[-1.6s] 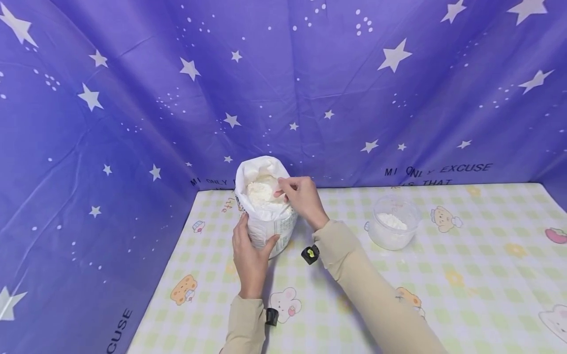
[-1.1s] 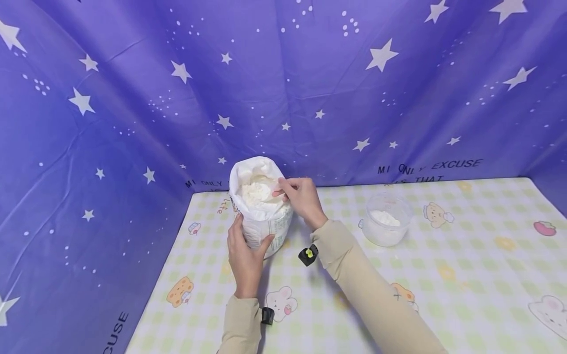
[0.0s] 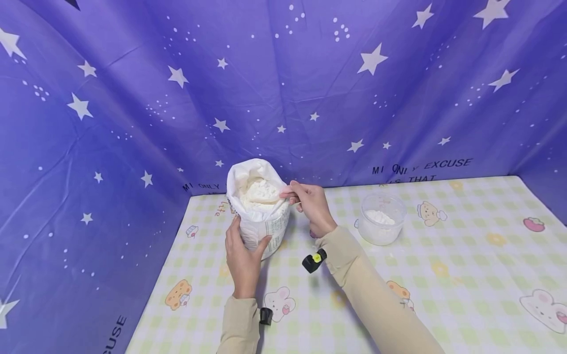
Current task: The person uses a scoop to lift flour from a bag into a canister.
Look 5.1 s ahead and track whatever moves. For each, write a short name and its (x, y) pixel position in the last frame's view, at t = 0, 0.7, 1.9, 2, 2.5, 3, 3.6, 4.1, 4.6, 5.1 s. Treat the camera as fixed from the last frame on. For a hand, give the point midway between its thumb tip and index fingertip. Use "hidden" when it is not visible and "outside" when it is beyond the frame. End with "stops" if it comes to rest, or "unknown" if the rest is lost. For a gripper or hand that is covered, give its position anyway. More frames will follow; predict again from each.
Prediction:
translucent plastic scoop: (268, 193) (271, 190) (280, 191) (283, 191) (291, 192) (301, 194) (312, 195) (322, 195) (334, 194) (348, 194)
right hand: (294, 186) (298, 184) (309, 186) (311, 186) (321, 189) (332, 193) (345, 195) (357, 197) (371, 197) (386, 198)

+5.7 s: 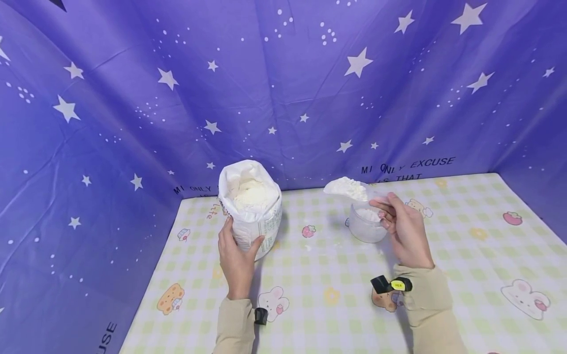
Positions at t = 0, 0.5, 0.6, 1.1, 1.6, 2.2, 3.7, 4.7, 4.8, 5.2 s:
translucent plastic scoop: (352, 192) (366, 191) (369, 191) (380, 194) (389, 200) (392, 205) stops
right hand: (391, 196) (407, 197) (410, 197) (421, 200) (429, 204) (433, 207) (422, 203) (419, 196) stops

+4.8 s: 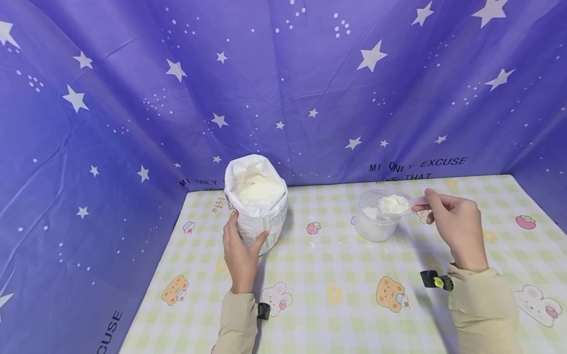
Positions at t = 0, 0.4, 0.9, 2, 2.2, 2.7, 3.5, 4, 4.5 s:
translucent plastic scoop: (398, 205) (398, 204) (397, 204) (392, 190) (383, 186) (359, 182) (328, 180) (312, 178) (299, 180)
right hand: (431, 197) (431, 196) (430, 194) (427, 182) (418, 179) (389, 172) (351, 171) (335, 169) (320, 170)

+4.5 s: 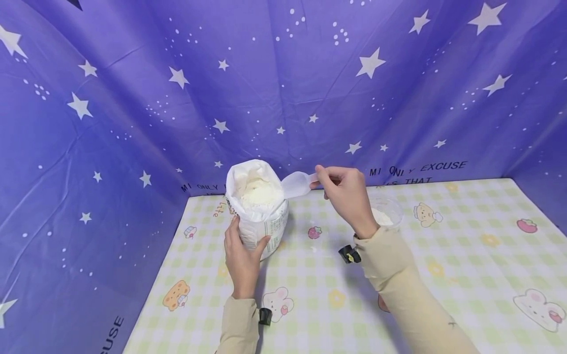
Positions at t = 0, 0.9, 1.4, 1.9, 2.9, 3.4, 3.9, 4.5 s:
translucent plastic scoop: (299, 184) (282, 191) (279, 193) (273, 195) (264, 200) (259, 201) stops
right hand: (320, 174) (300, 183) (295, 185) (289, 185) (275, 193) (271, 198) (269, 201) (273, 198)

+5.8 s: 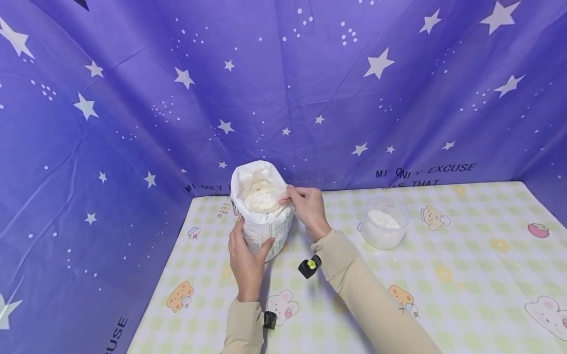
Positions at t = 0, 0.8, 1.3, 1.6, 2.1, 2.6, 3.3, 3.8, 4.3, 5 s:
translucent plastic scoop: (268, 201) (269, 197) (270, 195) (272, 195) (274, 194) (277, 193) (285, 193) (293, 193) (300, 193) (314, 193)
right hand: (291, 192) (295, 189) (297, 188) (300, 187) (303, 187) (306, 186) (315, 186) (322, 187) (330, 189) (344, 190)

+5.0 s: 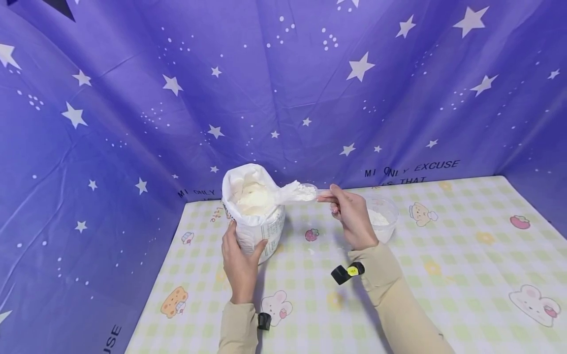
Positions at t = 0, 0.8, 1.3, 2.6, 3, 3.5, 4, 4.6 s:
translucent plastic scoop: (303, 194) (317, 192) (327, 191) (358, 190) (367, 190) (376, 192) (385, 194) (394, 197)
right hand: (333, 189) (348, 188) (359, 189) (393, 190) (403, 191) (413, 192) (423, 193) (432, 196)

